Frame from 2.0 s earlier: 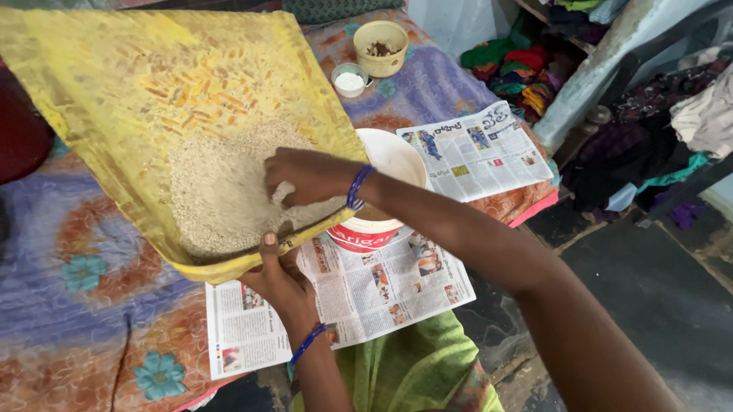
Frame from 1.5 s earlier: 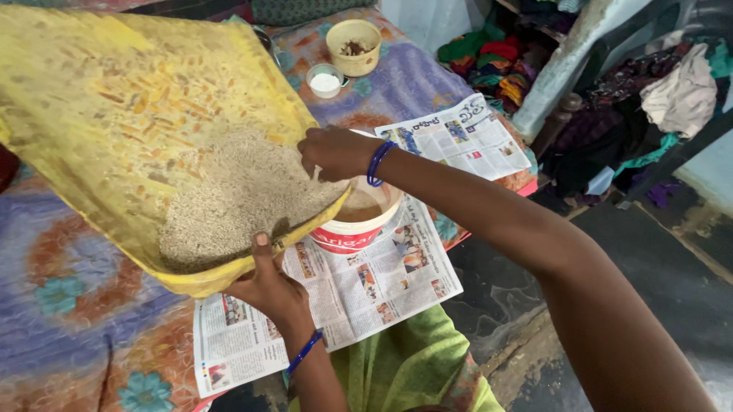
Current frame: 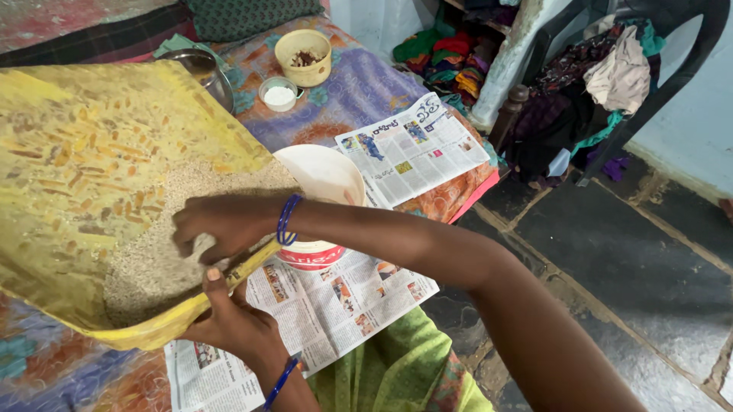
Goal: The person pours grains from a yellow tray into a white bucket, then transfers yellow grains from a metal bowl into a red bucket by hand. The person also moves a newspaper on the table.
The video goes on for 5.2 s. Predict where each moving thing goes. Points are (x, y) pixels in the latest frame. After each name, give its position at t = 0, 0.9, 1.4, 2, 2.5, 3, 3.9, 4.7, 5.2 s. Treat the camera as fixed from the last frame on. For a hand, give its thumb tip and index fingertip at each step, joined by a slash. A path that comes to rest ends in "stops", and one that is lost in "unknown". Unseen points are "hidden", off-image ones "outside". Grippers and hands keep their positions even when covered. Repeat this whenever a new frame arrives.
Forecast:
yellow winnowing tray: (126, 189) (139, 190) (131, 195) (127, 189) (107, 185) (102, 178) (105, 179) stops
left hand: (215, 273)/(154, 300) (216, 273)/(150, 300) (215, 275)/(152, 306) (217, 273)/(154, 298) (220, 271)/(155, 295) (232, 271)/(163, 292) stops
right hand: (208, 263)/(193, 254) (286, 184)/(280, 180) (258, 237)/(248, 230) (276, 182)/(268, 176) (284, 182)/(277, 182) (180, 185)/(166, 164) (261, 204)/(260, 201) (262, 197)/(251, 184) (285, 188)/(279, 186)

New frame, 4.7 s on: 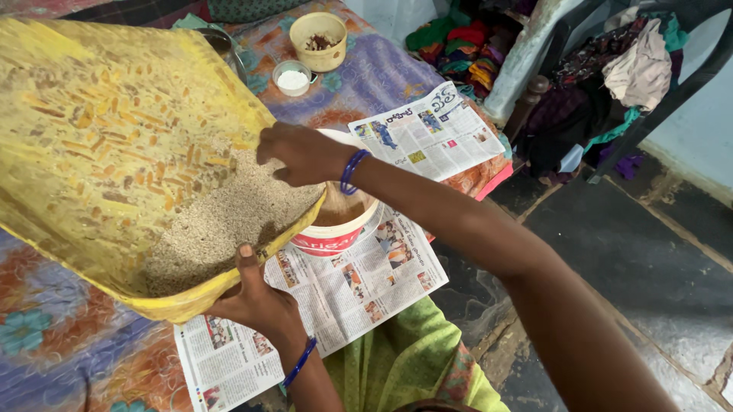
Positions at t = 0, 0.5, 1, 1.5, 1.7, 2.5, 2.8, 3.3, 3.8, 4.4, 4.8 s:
right hand: (278, 179)/(268, 166) (301, 171)/(295, 169) (304, 199)/(294, 194) (292, 185)/(283, 176) (306, 167)/(297, 166) (295, 201)/(286, 196) (306, 177)/(299, 177) (305, 172)/(297, 171) (303, 178)/(296, 173) (309, 190)/(299, 184) (296, 210)/(288, 205)

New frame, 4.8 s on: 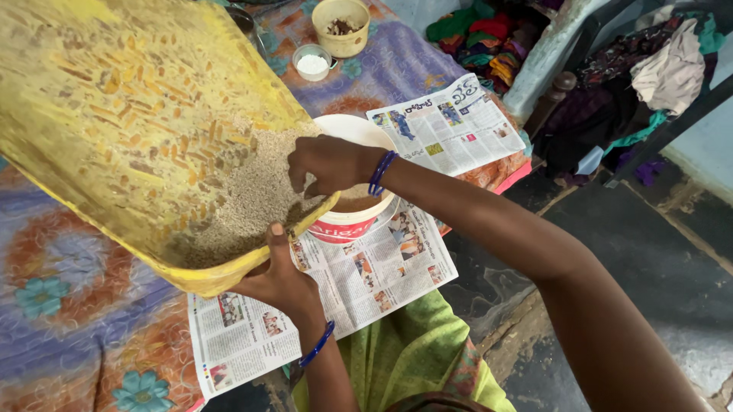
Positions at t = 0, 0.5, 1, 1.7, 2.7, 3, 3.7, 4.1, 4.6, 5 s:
yellow winnowing tray: (158, 128) (156, 128) (156, 129) (157, 128) (190, 94) (189, 92) (175, 105) stops
left hand: (274, 229)/(208, 250) (275, 229)/(207, 251) (277, 230)/(206, 249) (276, 229)/(207, 246) (267, 207)/(185, 206) (273, 211)/(200, 211) (285, 219)/(214, 227) (284, 219)/(217, 226) (288, 217)/(219, 228) (289, 217)/(223, 229)
right hand: (313, 196)/(306, 190) (307, 186)/(299, 179) (279, 212)/(270, 201) (321, 176)/(318, 175) (331, 97)/(319, 95) (324, 116)/(320, 98) (312, 187)/(306, 183) (332, 164)/(325, 161) (334, 171)/(328, 166) (310, 181)/(304, 174)

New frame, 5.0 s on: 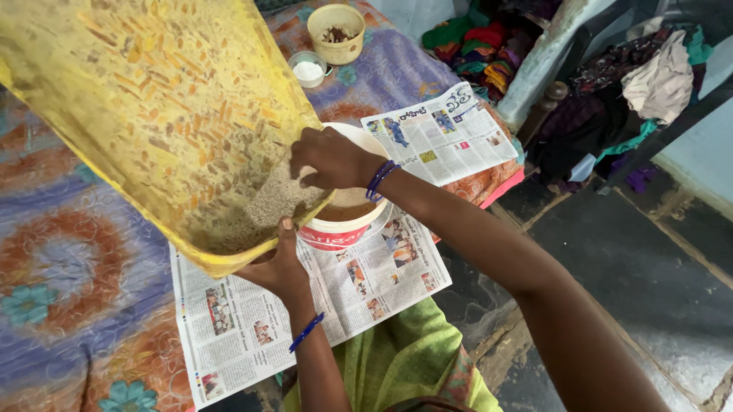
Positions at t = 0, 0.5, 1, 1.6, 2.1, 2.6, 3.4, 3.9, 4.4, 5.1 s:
right hand: (307, 186)/(300, 179) (312, 168)/(302, 155) (314, 175)/(306, 169) (321, 171)/(313, 164) (321, 176)/(315, 175) (297, 202)/(293, 198) (319, 184)/(319, 180) (303, 183)/(304, 178) (282, 211)/(279, 204) (319, 186)/(316, 180)

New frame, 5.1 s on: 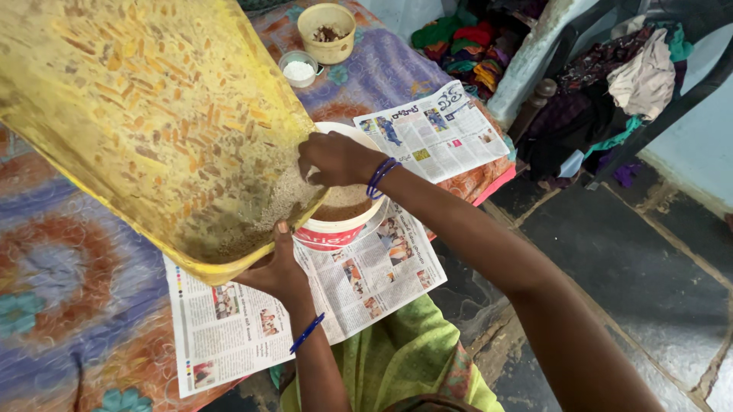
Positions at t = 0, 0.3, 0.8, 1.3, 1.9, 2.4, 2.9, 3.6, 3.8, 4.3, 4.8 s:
yellow winnowing tray: (160, 119) (161, 116) (160, 116) (163, 117) (174, 112) (233, 90) (267, 87) (248, 85) (244, 90) (268, 86) (340, 88)
left hand: (280, 225)/(216, 239) (281, 224)/(216, 239) (277, 225)/(215, 238) (281, 224)/(216, 237) (277, 224)/(206, 236) (260, 195)/(182, 174) (263, 190)/(198, 157) (228, 168)/(151, 132) (220, 163)/(151, 124) (195, 128)/(184, 75) (256, 138)/(261, 97)
right hand: (313, 184)/(310, 179) (318, 173)/(315, 169) (315, 176)/(315, 174) (286, 210)/(283, 206) (327, 147)/(323, 141) (351, 142)/(356, 117) (347, 154)/(355, 120) (331, 161)/(341, 133) (331, 162)/(340, 134) (338, 163)/(338, 137) (335, 168)/(338, 136)

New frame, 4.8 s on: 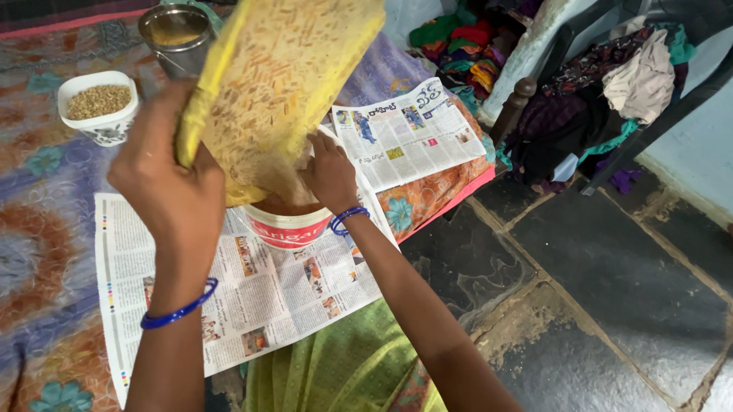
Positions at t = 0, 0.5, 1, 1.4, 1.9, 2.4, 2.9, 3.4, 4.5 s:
yellow winnowing tray: (281, 82) (298, 92) (315, 100) (323, 100) (386, 113) (346, 73) (372, 75) (360, 81) (326, 82)
left hand: (188, 132)/(188, 88) (212, 177)/(218, 130) (234, 176)/(255, 134) (230, 161)/(249, 124) (268, 164)/(281, 139) (226, 137)/(232, 117) (225, 135)/(232, 119) (223, 135)/(223, 122) (175, 164)/(189, 112)
right hand: (307, 167)/(311, 135) (315, 159)/(317, 129) (317, 157)/(318, 134) (321, 158)/(317, 136) (314, 162)/(312, 150) (318, 159)/(316, 146) (319, 157)/(315, 146) (320, 157)/(314, 150) (318, 158)/(312, 156)

